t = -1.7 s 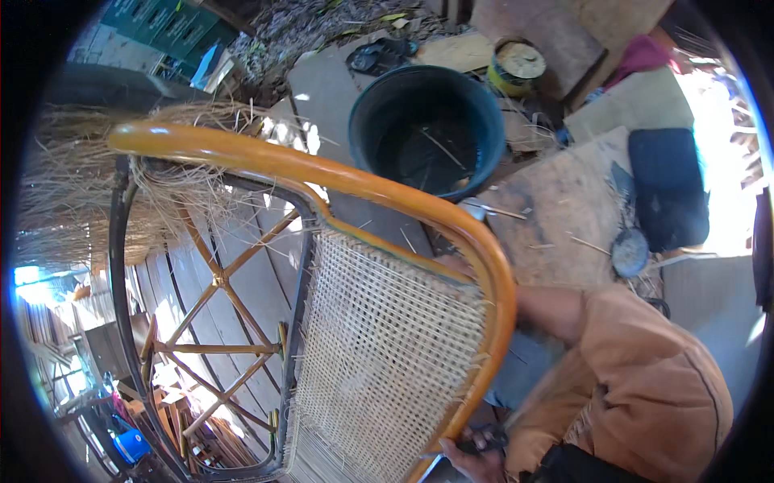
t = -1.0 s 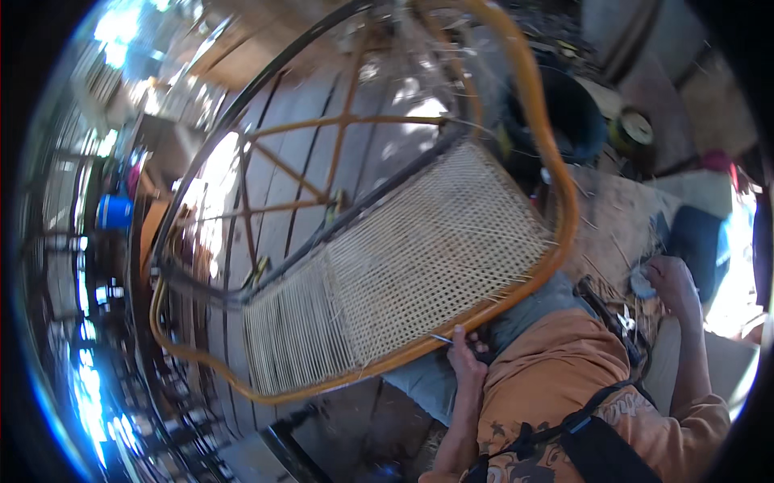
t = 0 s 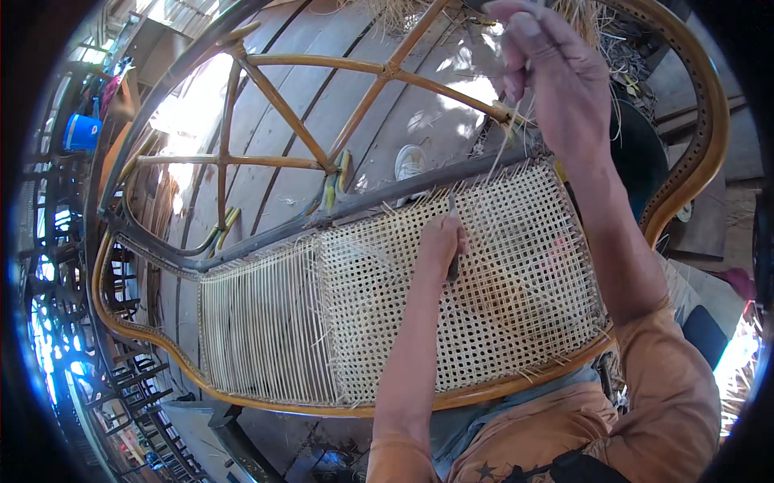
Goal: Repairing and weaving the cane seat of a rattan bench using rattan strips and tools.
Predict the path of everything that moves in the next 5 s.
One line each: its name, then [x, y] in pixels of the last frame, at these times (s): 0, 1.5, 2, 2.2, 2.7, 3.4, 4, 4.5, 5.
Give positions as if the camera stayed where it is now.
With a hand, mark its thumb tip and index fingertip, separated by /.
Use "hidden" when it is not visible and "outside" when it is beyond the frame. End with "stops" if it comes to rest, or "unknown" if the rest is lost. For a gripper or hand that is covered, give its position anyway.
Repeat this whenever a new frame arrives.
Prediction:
small knife with dark handle: [452, 232] [449, 192] [450, 218] [394, 233] [410, 225] [404, 248] [399, 223] [395, 241] [413, 266]
long thin rattan strip: [501, 151] [484, 195] [476, 207] [475, 208] [479, 205] [446, 218] [472, 213] [462, 220] [439, 239]
left hand: [456, 217]/[462, 231] [457, 200]/[443, 213] [447, 217]/[436, 221] [447, 218]/[440, 219] [458, 217]/[452, 217] [408, 244]/[390, 248] [448, 221]/[443, 220] [458, 224]/[442, 227] [414, 260]/[389, 272]
right hand: [516, 32]/[487, 24] [499, 193]/[500, 190] [495, 208]/[499, 212] [492, 207]/[498, 209] [492, 208]/[495, 207] [471, 200]/[469, 205] [487, 215]/[491, 217] [481, 216]/[473, 212] [462, 221]/[456, 212]

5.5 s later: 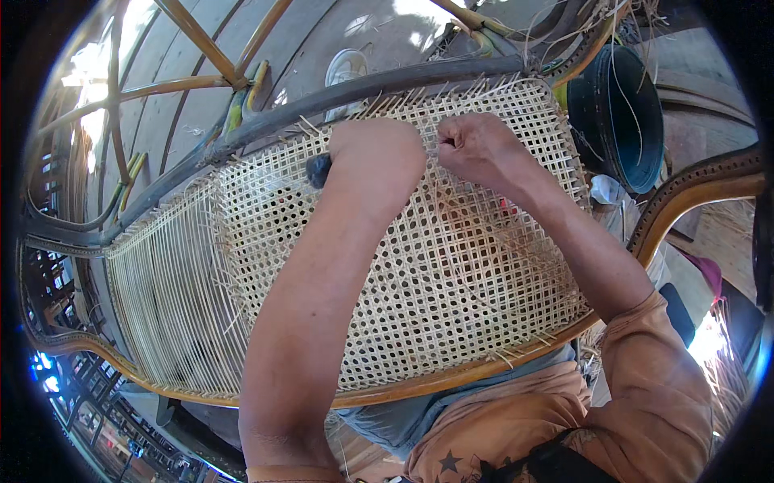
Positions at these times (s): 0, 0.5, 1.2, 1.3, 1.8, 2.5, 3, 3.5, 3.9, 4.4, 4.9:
small knife with dark handle: [321, 170] [327, 194] [261, 254] [326, 219] [375, 313] [378, 277] [390, 165] [395, 162] [402, 148] [400, 139] [405, 145]
long thin rattan strip: [432, 150] [428, 154] [392, 194] [386, 216] [652, 179] [652, 179] [502, 87] [463, 70] [444, 77] [460, 95] [431, 108]
left hand: [397, 163]/[387, 163] [407, 169]/[391, 174] [354, 209]/[324, 221] [330, 224]/[304, 243] [395, 313]/[378, 327] [397, 276]/[376, 269] [389, 178]/[371, 166] [393, 174]/[378, 177] [399, 164]/[387, 162] [403, 157]/[387, 159] [401, 165]/[391, 166]
right hand: [445, 150]/[450, 154] [442, 150]/[445, 151] [434, 152]/[431, 140] [453, 184]/[455, 170] [506, 304]/[505, 293] [598, 317]/[599, 309] [453, 124]/[447, 119] [433, 146]/[422, 141] [433, 145]/[424, 139] [435, 145]/[429, 137] [450, 144]/[436, 142]

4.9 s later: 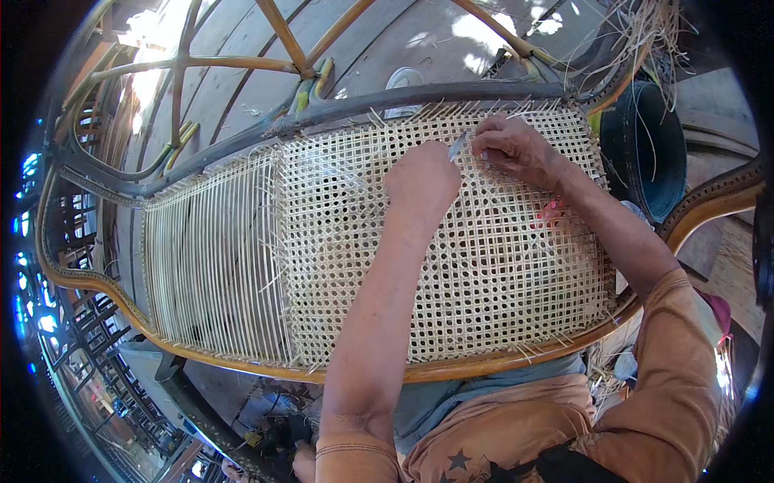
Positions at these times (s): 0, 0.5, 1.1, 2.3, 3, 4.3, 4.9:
small knife with dark handle: [456, 149] [478, 136] [428, 166] [259, 363] [205, 375] [390, 222] [297, 393]
long thin rattan strip: [486, 115] [489, 112] [549, 105] [478, 121] [509, 69] hidden [299, 408]
left hand: [451, 165]/[441, 166] [481, 155]/[466, 142] [441, 173]/[422, 194] [272, 362]/[271, 375] [219, 357]/[218, 352] [400, 232]/[386, 247] [313, 389]/[318, 383]
right hand: [494, 153]/[483, 149] [486, 146]/[475, 136] [552, 127]/[536, 95] [486, 140]/[476, 137] [502, 87]/[504, 85] [526, 108]/[525, 102] [346, 346]/[343, 341]

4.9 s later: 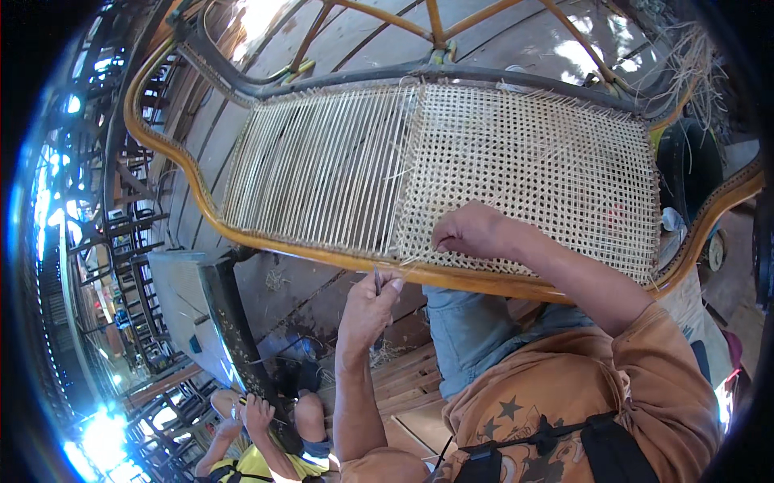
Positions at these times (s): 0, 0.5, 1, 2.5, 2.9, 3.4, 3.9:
small knife with dark handle: [379, 285] [405, 273] [395, 272] [366, 274] [373, 267] [369, 283] hidden
long thin rattan strip: [415, 260] [422, 259] [422, 259] [426, 238] [437, 222] [398, 264] [405, 283]
left hand: [399, 281]/[401, 281] [427, 271]/[428, 268] [414, 266]/[407, 268] [380, 270]/[376, 278] [383, 264]/[377, 266] [385, 275]/[387, 276] [390, 288]/[388, 280]
right hand: [444, 248]/[440, 246] [431, 263]/[429, 261] [437, 252]/[435, 248] [481, 201]/[483, 206] [484, 195]/[486, 197] [415, 253]/[421, 251] [429, 269]/[430, 256]

